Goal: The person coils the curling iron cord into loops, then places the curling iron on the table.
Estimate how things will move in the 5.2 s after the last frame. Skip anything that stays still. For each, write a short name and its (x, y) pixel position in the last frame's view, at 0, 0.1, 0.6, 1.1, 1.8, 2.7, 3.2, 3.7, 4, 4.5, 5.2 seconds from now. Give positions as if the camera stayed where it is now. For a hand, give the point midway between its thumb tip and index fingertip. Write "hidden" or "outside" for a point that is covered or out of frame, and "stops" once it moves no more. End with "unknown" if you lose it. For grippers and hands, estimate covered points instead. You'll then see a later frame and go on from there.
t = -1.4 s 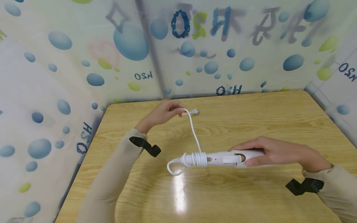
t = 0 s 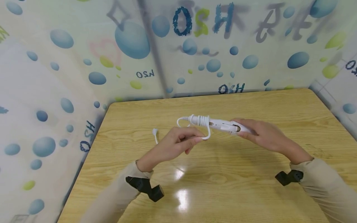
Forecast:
white curling iron with cord: (223, 126) (222, 127) (221, 126) (235, 110) (226, 132) (220, 147) (219, 136) (223, 119) (224, 118) (226, 125) (240, 105)
left hand: (199, 139) (200, 138) (203, 131) (200, 143) unknown
right hand: (232, 127) (230, 128) (231, 127) (245, 114) (237, 131) (227, 145) (227, 135) (232, 120) (234, 120) (237, 125) (248, 111)

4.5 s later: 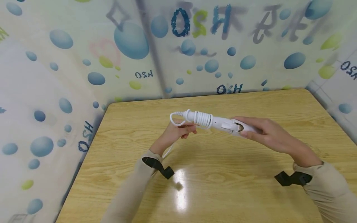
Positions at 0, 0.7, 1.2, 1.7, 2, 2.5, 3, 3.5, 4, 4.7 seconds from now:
white curling iron with cord: (224, 125) (238, 104) (226, 131) (225, 151) (222, 148) (216, 139) (215, 140) (211, 143) (219, 133) (219, 119)
left hand: (195, 128) (192, 126) (188, 124) (187, 120) (191, 124) (198, 125) (200, 123) (202, 123) (193, 124) (202, 136)
right hand: (235, 124) (246, 111) (237, 131) (235, 148) (231, 146) (224, 139) (221, 141) (219, 143) (226, 134) (228, 122)

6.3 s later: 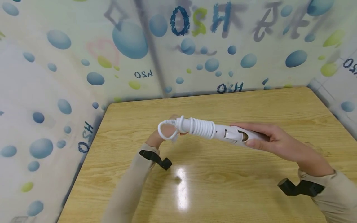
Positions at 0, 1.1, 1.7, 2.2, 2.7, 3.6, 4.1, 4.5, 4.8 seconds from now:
white curling iron with cord: (226, 133) (220, 145) (217, 123) (219, 122) (221, 143) (215, 156) (212, 139) (211, 134) (211, 133)
left hand: (189, 129) (196, 129) (199, 133) (199, 140) unknown
right hand: (237, 133) (227, 143) (225, 124) (228, 124) (229, 140) (222, 151) (217, 139) (218, 134) (217, 131)

